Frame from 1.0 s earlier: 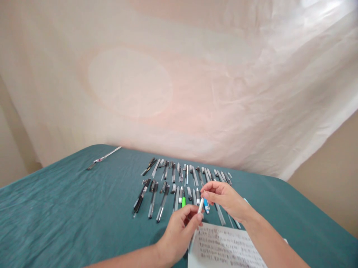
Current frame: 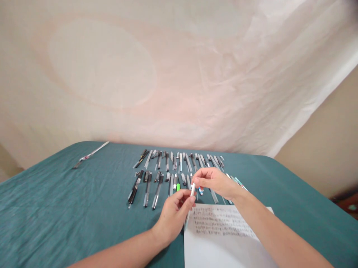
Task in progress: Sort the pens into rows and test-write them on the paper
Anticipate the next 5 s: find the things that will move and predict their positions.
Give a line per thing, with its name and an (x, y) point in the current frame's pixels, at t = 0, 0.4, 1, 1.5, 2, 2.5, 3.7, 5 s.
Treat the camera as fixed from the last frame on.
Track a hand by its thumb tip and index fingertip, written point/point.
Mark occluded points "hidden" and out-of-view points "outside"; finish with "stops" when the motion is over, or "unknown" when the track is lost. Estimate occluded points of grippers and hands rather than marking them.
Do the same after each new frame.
white pen with mint end: (190, 203) (190, 203) (191, 201) (192, 203) (191, 204) (189, 214) (273, 203) (293, 223)
left hand: (194, 198)/(197, 198) (194, 198)/(197, 198) (195, 196)/(197, 195) (195, 198)/(197, 196) (195, 197)/(197, 199) (197, 199)/(196, 199) (219, 258)/(227, 252) (218, 248)/(227, 238)
right hand: (196, 181)/(192, 183) (195, 182)/(192, 184) (197, 180)/(190, 183) (197, 180)/(192, 182) (192, 182)/(191, 186) (201, 203)/(192, 197) (265, 201)/(261, 194) (266, 216)/(269, 226)

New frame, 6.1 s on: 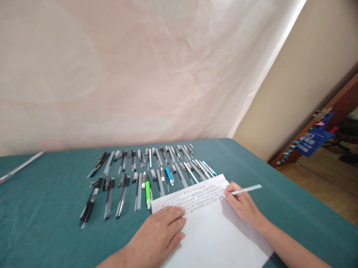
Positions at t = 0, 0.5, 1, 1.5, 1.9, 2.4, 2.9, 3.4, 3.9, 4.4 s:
white pen with mint end: (242, 191) (242, 190) (241, 192) (241, 191) (245, 189) (221, 160) (193, 147) (199, 161) (185, 197) (192, 176)
clear pen cap: hidden hidden hidden hidden hidden hidden hidden (189, 156) (168, 187) (163, 184)
right hand: (226, 193)/(228, 199) (226, 192)/(229, 198) (225, 193)/(229, 199) (226, 193)/(229, 199) (227, 190)/(230, 197) (210, 158)/(205, 160) (192, 147)/(193, 144) (190, 160)/(190, 154) (174, 192)/(172, 183) (187, 170)/(177, 180)

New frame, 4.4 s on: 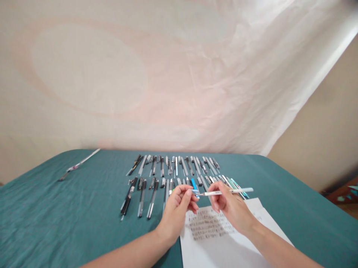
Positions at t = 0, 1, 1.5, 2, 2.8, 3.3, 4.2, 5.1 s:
white pen with mint end: (227, 192) (224, 195) (205, 186) (221, 162) (233, 166) (228, 165) hidden hidden
clear pen cap: (195, 194) (198, 198) (187, 189) (209, 153) (227, 158) (223, 157) hidden hidden
left hand: (190, 190)/(193, 191) (201, 199)/(201, 199) (188, 188)/(190, 187) (190, 191)/(188, 184) (191, 198)/(194, 193) (193, 200)/(195, 198) stops
right hand: (220, 184)/(209, 193) (212, 193)/(215, 201) (223, 184)/(221, 187) (233, 174)/(231, 176) (238, 172)/(239, 175) (234, 170)/(236, 175) (217, 166)/(218, 159) (219, 167)/(221, 170)

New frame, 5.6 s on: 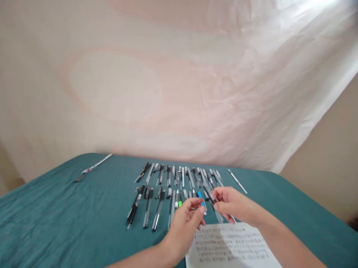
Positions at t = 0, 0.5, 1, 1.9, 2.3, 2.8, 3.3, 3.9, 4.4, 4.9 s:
clear gel pen barrel: (213, 199) (203, 206) (197, 206) (205, 215) (205, 221) (203, 222) (207, 221) (205, 219) (206, 219) (206, 215)
black ink refill: (209, 195) (182, 186) (182, 188) (192, 194) (200, 204) (202, 202) (211, 209) (209, 206) stops
left hand: (204, 207)/(204, 203) (185, 187)/(187, 192) (180, 184)/(182, 188) (200, 202)/(203, 203) (206, 213)/(209, 209) (205, 215)/(209, 208) (209, 226)/(216, 222) (208, 223)/(214, 219) (208, 222)/(213, 223) (206, 221)/(211, 223)
right hand: (216, 207)/(214, 204) (208, 221)/(207, 219) (208, 221)/(206, 225) (208, 204)/(208, 215) (225, 182)/(224, 185) (225, 181)/(224, 183) (221, 175)/(217, 175) (218, 188)/(213, 188) (223, 179)/(217, 178) (217, 170)/(218, 168)

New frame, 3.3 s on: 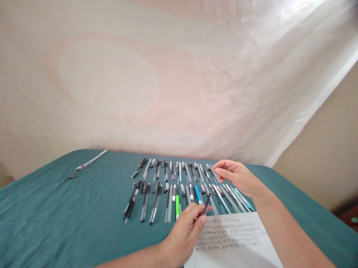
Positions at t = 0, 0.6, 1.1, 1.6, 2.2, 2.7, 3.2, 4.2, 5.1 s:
frosted pen grip section: hidden hidden hidden (217, 165) (214, 169) (214, 177) (211, 185) (205, 191) (207, 196)
right hand: (217, 170)/(213, 169) (214, 181)/(210, 182) (219, 173)/(213, 172) (214, 165)/(215, 163) (215, 167)/(213, 170) (217, 176)/(217, 176) (211, 184)/(208, 183) (209, 189)/(200, 183) (209, 186)/(206, 189)

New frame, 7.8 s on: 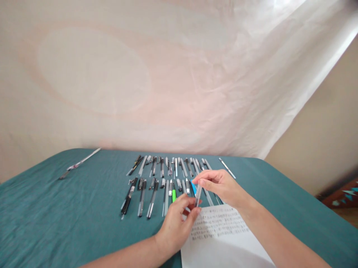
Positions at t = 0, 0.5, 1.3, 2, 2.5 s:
clear gel pen barrel: (197, 205) (209, 205) (207, 211) (227, 192) (279, 209)
frosted pen grip section: (199, 191) (209, 182) (205, 186) (213, 180) (251, 210)
left hand: (198, 209)/(201, 208) (208, 239)/(214, 209) (208, 237)/(215, 220) (207, 237)/(206, 201) outside/(222, 247)
right hand: (200, 182)/(194, 184) (209, 167)/(205, 172) (204, 172)/(199, 177) (210, 185)/(203, 177) (249, 211)/(250, 222)

